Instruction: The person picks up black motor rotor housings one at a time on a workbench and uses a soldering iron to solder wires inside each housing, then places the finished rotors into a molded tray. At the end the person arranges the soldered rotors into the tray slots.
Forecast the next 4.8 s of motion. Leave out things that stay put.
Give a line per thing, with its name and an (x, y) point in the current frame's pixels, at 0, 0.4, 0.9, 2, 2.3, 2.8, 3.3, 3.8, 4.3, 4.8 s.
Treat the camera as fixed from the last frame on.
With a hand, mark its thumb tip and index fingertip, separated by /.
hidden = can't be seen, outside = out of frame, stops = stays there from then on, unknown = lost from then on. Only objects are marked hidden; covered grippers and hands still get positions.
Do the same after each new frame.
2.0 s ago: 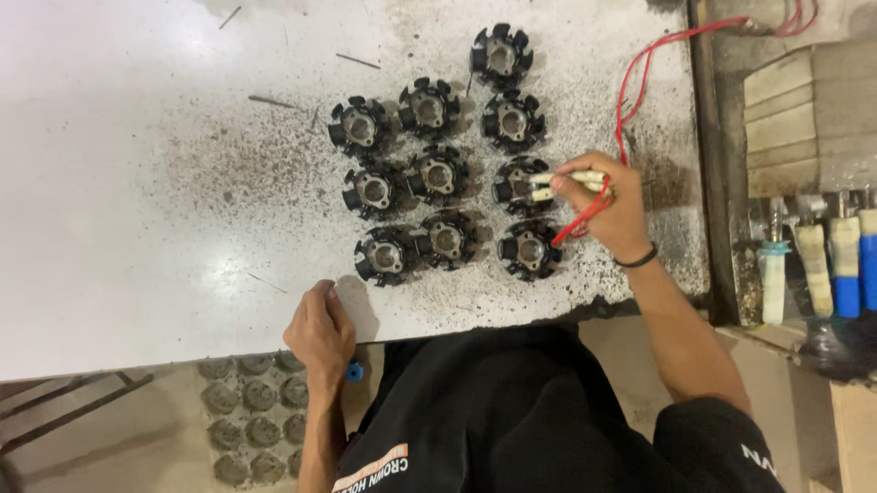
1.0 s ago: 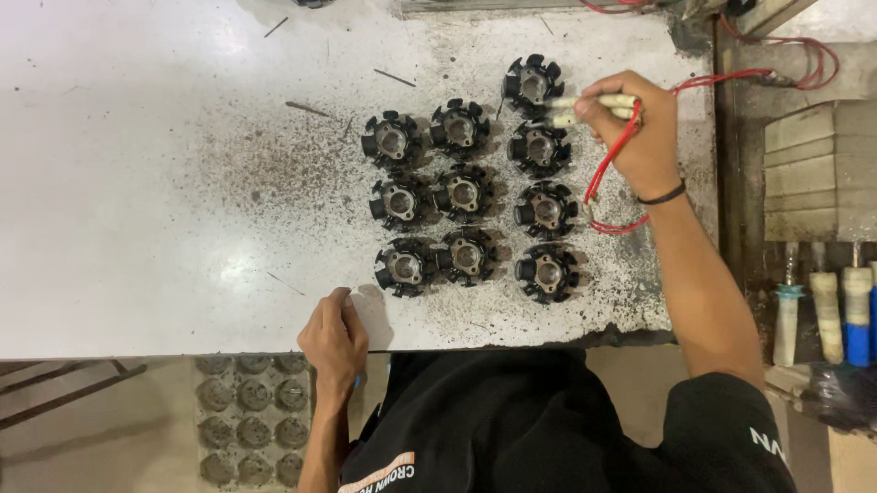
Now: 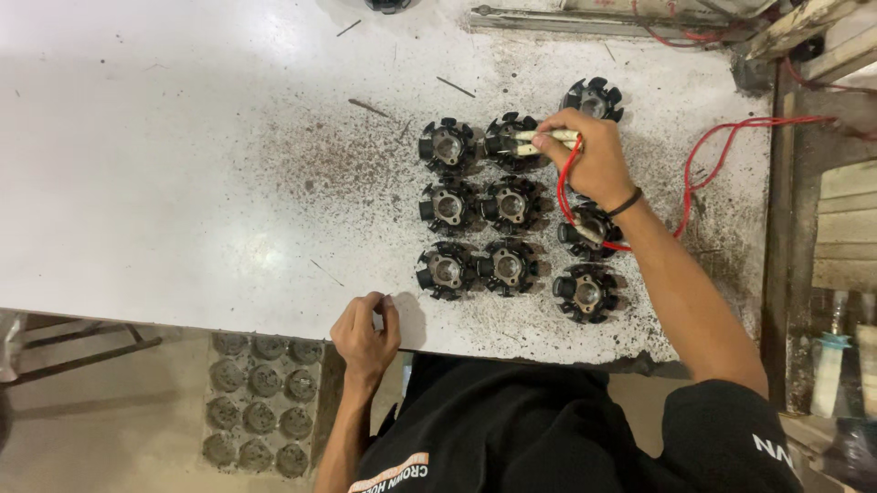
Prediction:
white probe tool with red wires: (545, 141) (541, 207) (545, 282) (486, 211) (469, 217) (465, 149) (577, 164) (760, 172) hidden hidden
left hand: (386, 297)/(382, 298) (382, 304)/(380, 305) (374, 322)/(373, 325) (376, 322)/(373, 329) (374, 322)/(371, 329) (372, 319)/(369, 325) (369, 333)/(367, 338) (379, 340)/(373, 341) (372, 330)/(370, 329) (348, 320)/(343, 298)
right hand: (536, 139)/(542, 130) (530, 208)/(534, 198) (535, 282)/(542, 270) (469, 213)/(474, 206) (464, 214)/(464, 207) (456, 147)/(461, 142) (579, 167)/(582, 157) (749, 172)/(754, 155) (482, 172)/(503, 127) (473, 182)/(482, 142)

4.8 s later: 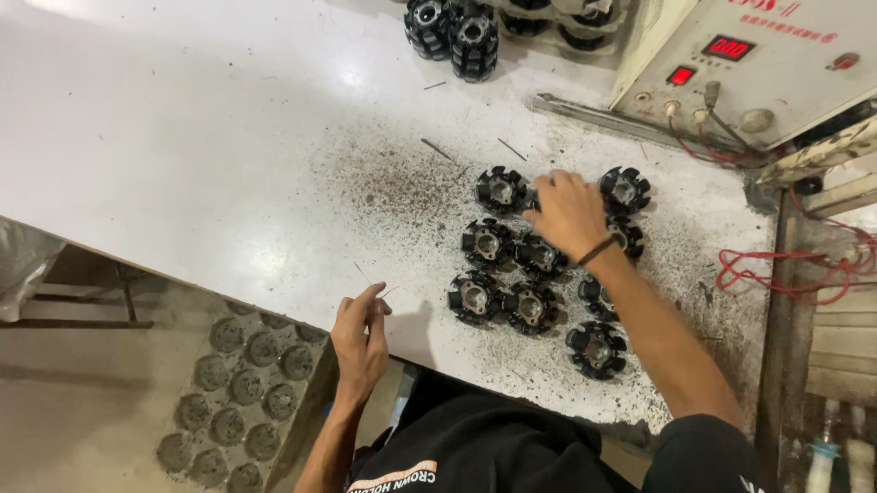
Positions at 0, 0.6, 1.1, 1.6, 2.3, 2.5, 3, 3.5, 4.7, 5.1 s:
clear molded plastic tray: hidden hidden hidden hidden hidden hidden hidden (58, 349) (316, 247) (316, 247)
black rotor housing: (502, 190) (502, 190) (502, 190) (502, 190) (502, 190) (502, 190) (502, 190) (498, 183) (550, 180) (493, 113)
black rotor housing: (486, 244) (486, 244) (486, 244) (486, 244) (486, 244) (486, 244) (486, 244) (486, 244) (491, 215) (381, 82)
black rotor housing: (545, 201) (561, 199) (561, 199) (561, 199) (561, 199) (561, 199) (561, 199) (561, 199) hidden (492, 133)
left hand: (380, 305)/(383, 283) (305, 347)/(301, 343) (308, 312)/(313, 310) (279, 273)/(294, 270) (328, 246)/(324, 253) (320, 262)/(312, 268) (260, 314)/(243, 314) (126, 376)/(82, 365) (480, 192)/(487, 187) (408, 82)/(381, 82)
right hand: (513, 216)/(528, 187) (406, 227)/(400, 229) (322, 339)/(303, 280) (316, 294)/(288, 241) (275, 254)/(253, 214) (274, 247)/(254, 211) (301, 279)/(277, 237) (469, 202)/(481, 155) (547, 209)/(535, 158) (480, 151)/(491, 91)

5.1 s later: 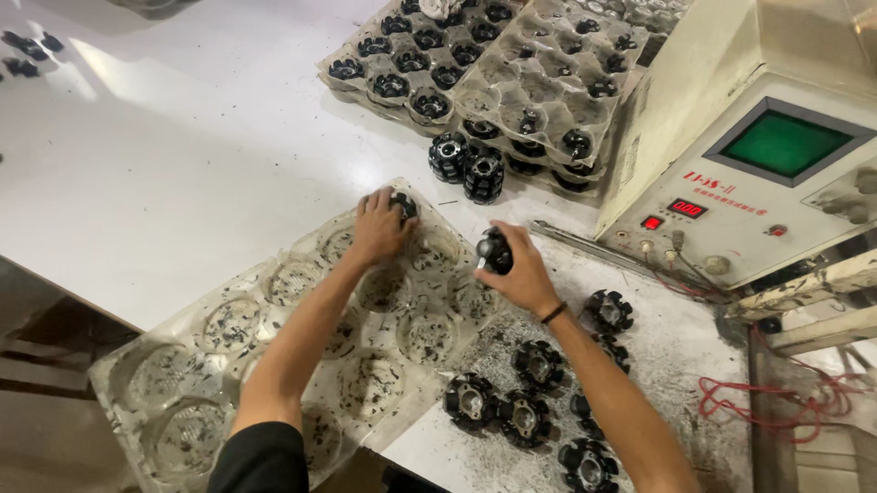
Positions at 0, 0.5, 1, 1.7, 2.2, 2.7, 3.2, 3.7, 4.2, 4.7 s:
clear molded plastic tray: (304, 336) (304, 336) (304, 336) (304, 336) (304, 336) (341, 346) (361, 341) (365, 333) stops
black rotor housing: (496, 248) (430, 241) (436, 249) (470, 238) stops
black rotor housing: (400, 207) (396, 211) (431, 207) stops
black rotor housing: (470, 401) (470, 401) (470, 401) (386, 273) (362, 244) (373, 238) (391, 235) (382, 241) stops
black rotor housing: (493, 263) (517, 278) stops
black rotor housing: (537, 364) (537, 364) (529, 365) (503, 368) (413, 300) (432, 273) stops
black rotor housing: (523, 418) (523, 418) (523, 418) (503, 386) (450, 345) (447, 326) (475, 319) (482, 321) (470, 313) (470, 313)
black rotor housing: (608, 311) (608, 311) (608, 311) (608, 311) (608, 311) (608, 311) (596, 313) (586, 349) (589, 342) (628, 354)
black rotor housing: (612, 356) (612, 356) (612, 356) (612, 356) (612, 356) (612, 356) (612, 356) (599, 356) (583, 357) (624, 367)
black rotor housing: (585, 409) (585, 409) (585, 409) (585, 409) (585, 409) (585, 409) (585, 409) (585, 409) (585, 409) (594, 430)
black rotor housing: (589, 468) (589, 468) (589, 468) (589, 468) (589, 468) (589, 468) (589, 468) (589, 468) (570, 484) (595, 414)
left hand: (424, 211)/(400, 206) (427, 219)/(393, 208) (445, 262)/(430, 245) (406, 281)/(398, 278) (401, 260)/(364, 243) (409, 256)/(371, 244) (432, 250)/(392, 236) (504, 333)/(495, 310) outside (598, 474)/(609, 431)
right hand: (480, 276)/(494, 227) (426, 268)/(435, 245) (543, 402)/(500, 362) (489, 412)/(491, 355) (418, 348)/(404, 291) (431, 362)/(431, 309) (574, 325)/(606, 295) (574, 375)/(599, 333) (580, 379)/(602, 327) (616, 380)/(662, 340)

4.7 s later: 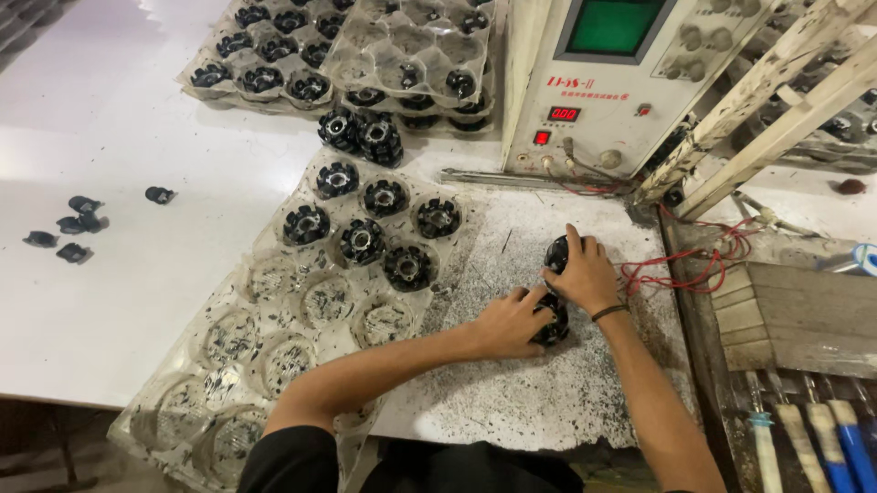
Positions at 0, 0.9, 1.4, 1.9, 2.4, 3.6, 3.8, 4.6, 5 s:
clear molded plastic tray: (312, 312) (312, 312) (312, 312) (312, 312) (293, 318) (299, 261) (292, 261) (302, 247) (302, 247)
black rotor housing: (562, 253) (496, 281) (358, 325) (315, 244) stops
black rotor housing: (559, 266) (494, 293) (360, 335) (366, 327) (354, 292) stops
black rotor housing: (551, 329) (290, 265) (282, 208) stops
black rotor housing: (548, 315) (274, 256) (227, 326) (219, 334) (210, 313) (214, 251) (216, 248) (213, 236) (219, 233)
black rotor housing: (378, 133) (378, 133) (378, 133) (378, 133) (378, 133) (417, 138) (420, 135) (242, 269) (270, 334)
black rotor housing: (382, 145) (382, 145) (382, 145) (382, 145) (382, 145) (423, 129) (426, 123) (252, 277) (289, 337)
black rotor housing: (386, 156) (386, 156) (386, 156) (386, 156) (386, 156) (424, 120) (429, 113) (254, 285) (244, 284)
left hand: (542, 354)/(543, 316) (318, 277)/(293, 258) (262, 329)/(233, 328) (248, 334)/(222, 341) (247, 320)/(209, 329) (243, 267)/(204, 257) (246, 264)/(209, 253) (217, 229)/(207, 241) (222, 226)/(212, 241)
right hand: (544, 274)/(572, 226) (487, 315)/(487, 260) (364, 355)/(347, 313) (349, 355)/(347, 303) (339, 215)/(345, 211) (409, 159)/(410, 138) (409, 157)/(414, 130) (248, 287)/(223, 270) (281, 353)/(258, 326)

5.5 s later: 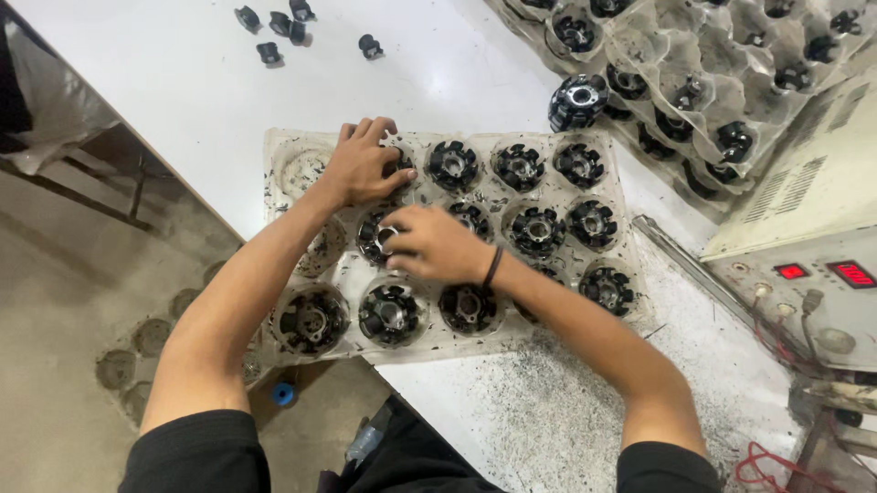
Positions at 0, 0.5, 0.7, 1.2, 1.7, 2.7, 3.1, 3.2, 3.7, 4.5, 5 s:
clear molded plastic tray: (459, 240) (459, 240) (459, 240) (459, 240) (459, 240) (459, 240) (469, 241) (466, 242) (463, 250) (524, 198) outside
black rotor housing: (393, 164) (407, 143) (410, 139) (405, 147) (401, 155) (420, 159) (418, 172) (425, 186) outside stops
black rotor housing: (582, 95) (584, 85) (573, 73) (345, 104) (291, 192) (313, 236) stops
black rotor housing: (571, 105) (571, 93) (562, 82) (343, 125) (313, 162) stops
left hand: (412, 177)/(389, 168) (419, 167)/(394, 157) (421, 163)/(397, 154) (429, 151)/(426, 125) (419, 153)/(408, 147) (423, 155)/(413, 152) (423, 166)/(405, 157) (410, 178)/(394, 154) (312, 252)/(270, 237) (336, 40)/outside outside
right hand: (395, 266)/(393, 252) (544, 102)/(587, 78) (540, 96)/(570, 79) (351, 162)/(357, 125) (290, 214)/(284, 192) (536, 106)/(564, 101) (604, 217)/(632, 202) (609, 236)/(639, 216) (586, 235)/(628, 215) (815, 139)/(865, 119) (854, 8)/outside

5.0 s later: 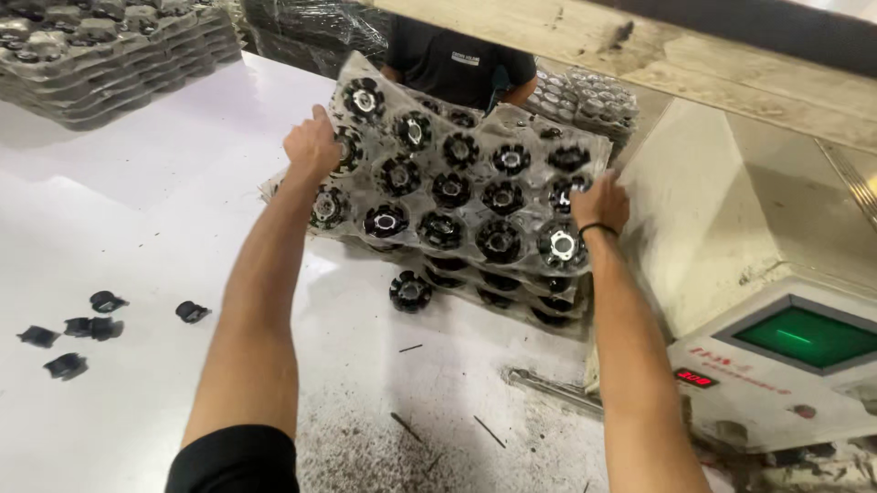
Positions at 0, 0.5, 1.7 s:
clear molded plastic tray: (449, 185) (463, 216) (463, 216)
bunch of small black plastic pieces: (79, 331) (79, 331) (301, 349)
left hand: (336, 137)/(317, 102) (249, 246)/(224, 217) (318, 389)/(317, 362)
right hand: (573, 185)/(608, 175) (472, 354)/(477, 321) outside/(404, 447)

